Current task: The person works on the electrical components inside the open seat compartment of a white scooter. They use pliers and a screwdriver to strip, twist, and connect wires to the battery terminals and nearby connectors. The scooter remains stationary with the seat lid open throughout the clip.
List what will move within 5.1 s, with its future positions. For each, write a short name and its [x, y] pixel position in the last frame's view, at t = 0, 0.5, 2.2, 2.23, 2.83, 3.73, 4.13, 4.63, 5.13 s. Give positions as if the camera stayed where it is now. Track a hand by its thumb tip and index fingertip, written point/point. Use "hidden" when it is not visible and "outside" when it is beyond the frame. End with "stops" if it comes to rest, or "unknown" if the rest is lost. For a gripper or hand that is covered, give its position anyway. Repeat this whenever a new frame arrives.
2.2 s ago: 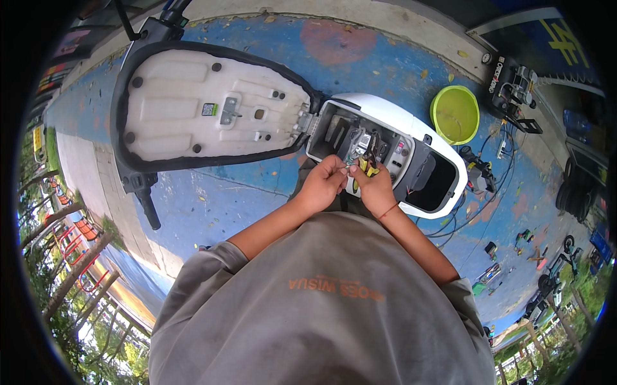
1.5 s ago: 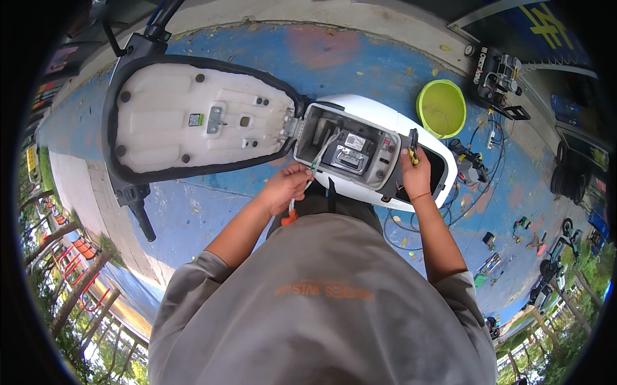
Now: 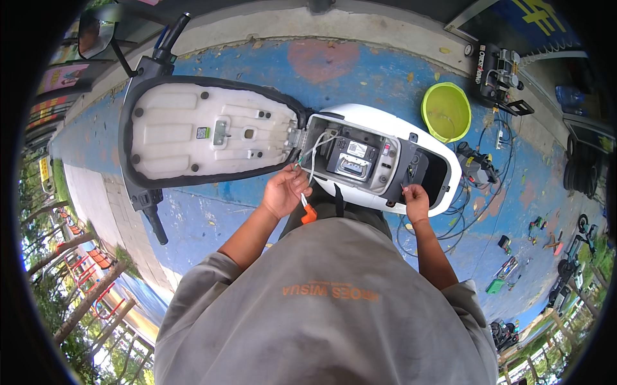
white cable with orange connector: [306, 189] [300, 191] [304, 202] [302, 201] [307, 202] [303, 194] [308, 187] [323, 177] [324, 185]
grey cable with black plug: hidden hidden hidden hidden hidden hidden [381, 189] [378, 189] [348, 178]
left hand: [295, 173]/[296, 174] [292, 174]/[292, 177] [317, 192]/[325, 213] [313, 186]/[324, 211] [316, 202]/[314, 211] [306, 199]/[303, 186] [303, 199]/[302, 192] [326, 183]/[330, 177] [332, 179]/[336, 171]
right hand: [406, 189]/[405, 191] [394, 197]/[394, 198] [323, 194]/[325, 190] [324, 200]/[327, 195] [315, 197]/[313, 193] [312, 196]/[308, 190] [388, 188]/[388, 179] [387, 189]/[387, 186] [348, 180]/[348, 179]

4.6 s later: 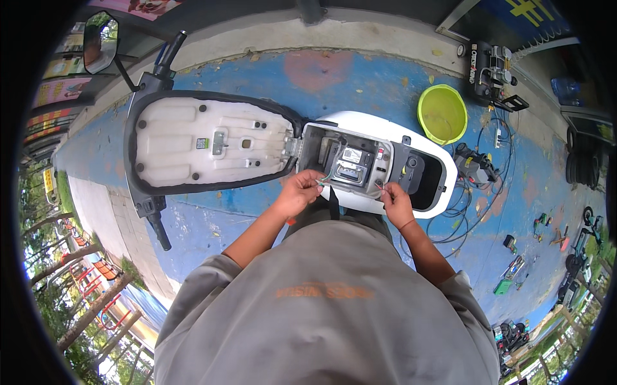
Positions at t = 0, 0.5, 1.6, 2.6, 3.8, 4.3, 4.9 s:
white cable with orange connector: [318, 183] [319, 190] [332, 189] stops
grey cable with black plug: [374, 193] [342, 182] [339, 180] [344, 190] stops
left hand: [321, 189]/[325, 182] [327, 184]/[330, 176] [336, 189]/[337, 185] [335, 191]/[334, 189] [331, 196]/[330, 195] [331, 195]/[329, 195] [327, 193]/[326, 192]
right hand: [383, 193]/[383, 189] [343, 185]/[343, 183] [337, 178]/[337, 180] [338, 192]/[337, 190] [336, 192]/[335, 193] stops

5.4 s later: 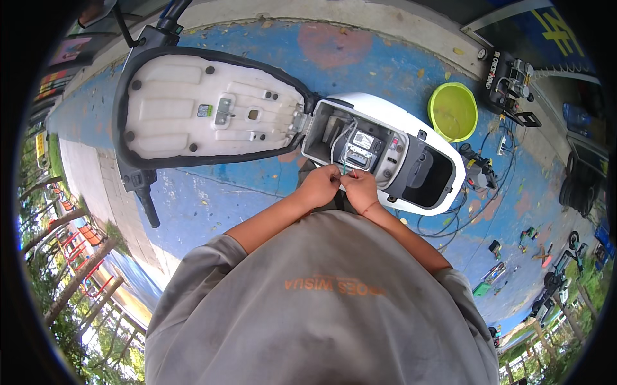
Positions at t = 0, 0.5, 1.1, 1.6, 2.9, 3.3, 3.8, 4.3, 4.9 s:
left hand: [338, 181]/[339, 180] [334, 178]/[335, 174] [334, 176]/[334, 173] [336, 175]/[334, 173] [348, 160]/[348, 160] [345, 165]/[343, 160] [345, 167]/[350, 160] [343, 164]/[352, 159] [340, 167]/[351, 162]
right hand: [344, 177]/[343, 183] [352, 182]/[354, 182] [343, 177]/[342, 180] [338, 173]/[338, 172] [348, 167]/[348, 168] [348, 171]/[349, 174] [349, 173]/[355, 174] [348, 171]/[351, 172] [344, 172]/[346, 174]

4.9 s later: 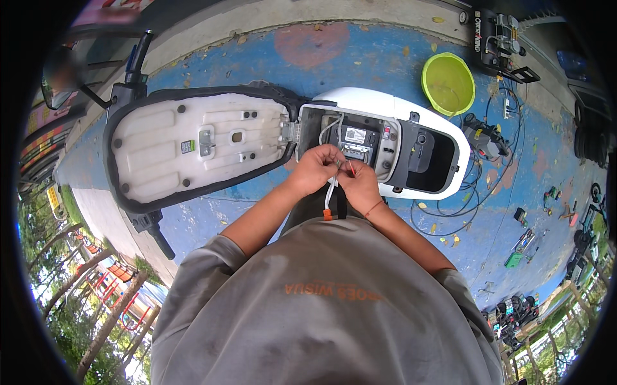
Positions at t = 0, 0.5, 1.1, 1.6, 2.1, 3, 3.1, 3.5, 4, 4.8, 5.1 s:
white cable with orange connector: [332, 188] [341, 182] [341, 182] [344, 188] [346, 190] [345, 190] [346, 190] [344, 182] [337, 182] stops
grey cable with black plug: [351, 169] [358, 167] [353, 169] [352, 167] [352, 167] [353, 169] [354, 168] [356, 170] [354, 162] [349, 156] [349, 156]
left hand: [332, 169]/[342, 162] [336, 160]/[345, 153] [335, 156]/[334, 156] [332, 162]/[330, 160] [332, 164]/[331, 162] [330, 158]/[331, 157] [330, 158]/[332, 159] [334, 154]/[334, 156] [334, 151]/[331, 150] stops
right hand: [337, 174]/[340, 176] [348, 163]/[347, 167] [340, 164]/[339, 167] [342, 166]/[343, 166] [344, 165]/[344, 165] [338, 170]/[339, 170] [341, 169]/[343, 168] [346, 172]/[347, 168] [347, 160]/[350, 159] stops

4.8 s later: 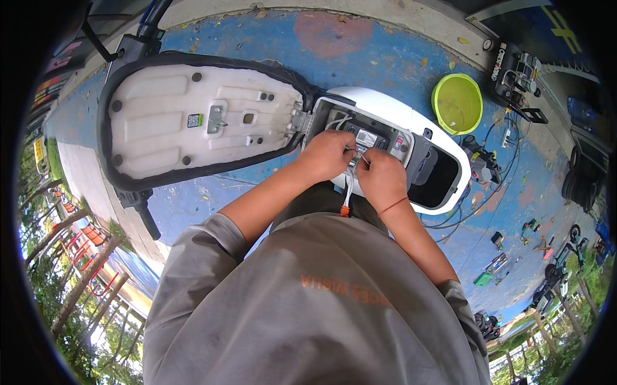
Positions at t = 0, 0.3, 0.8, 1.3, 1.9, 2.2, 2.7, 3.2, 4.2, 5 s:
grey cable with black plug: [365, 162] [364, 162] [362, 160] [362, 159] [365, 161] [367, 162] [363, 162] [384, 156] [370, 149] [394, 126]
right hand: [362, 162]/[365, 165] [362, 162]/[366, 166] [361, 159]/[364, 160] [359, 161]/[362, 159] [360, 164]/[361, 161] [357, 161]/[359, 160] [359, 164]/[361, 162] [369, 158]/[369, 156] [360, 148]/[361, 150] [367, 155]/[366, 154]

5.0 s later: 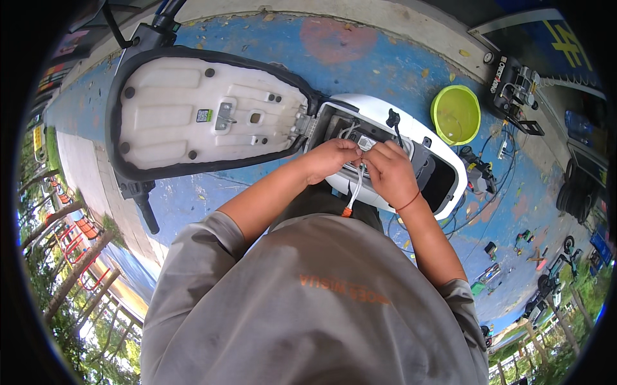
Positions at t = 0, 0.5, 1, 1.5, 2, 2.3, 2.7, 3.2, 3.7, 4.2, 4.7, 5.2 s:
grey cable with black plug: [397, 133] [381, 159] [377, 165] [372, 171] [372, 174] [368, 173] [367, 172] [366, 173] [370, 174] [368, 173] [363, 167] [356, 163]
left hand: [362, 153]/[361, 163] [354, 157]/[357, 153] [353, 162]/[358, 156] [352, 158]/[354, 154] [348, 162]/[347, 161] [347, 164]/[346, 162] [346, 163]/[344, 164] [348, 164]/[345, 164] [349, 160]/[347, 159] stops
right hand: [370, 159]/[370, 158] [373, 157]/[373, 163] [366, 165]/[369, 168] [358, 166]/[356, 167] [353, 170]/[352, 173] [352, 170]/[351, 173] [351, 171]/[352, 174] [353, 170]/[354, 174] [363, 171]/[364, 170] [362, 169]/[363, 168] stops

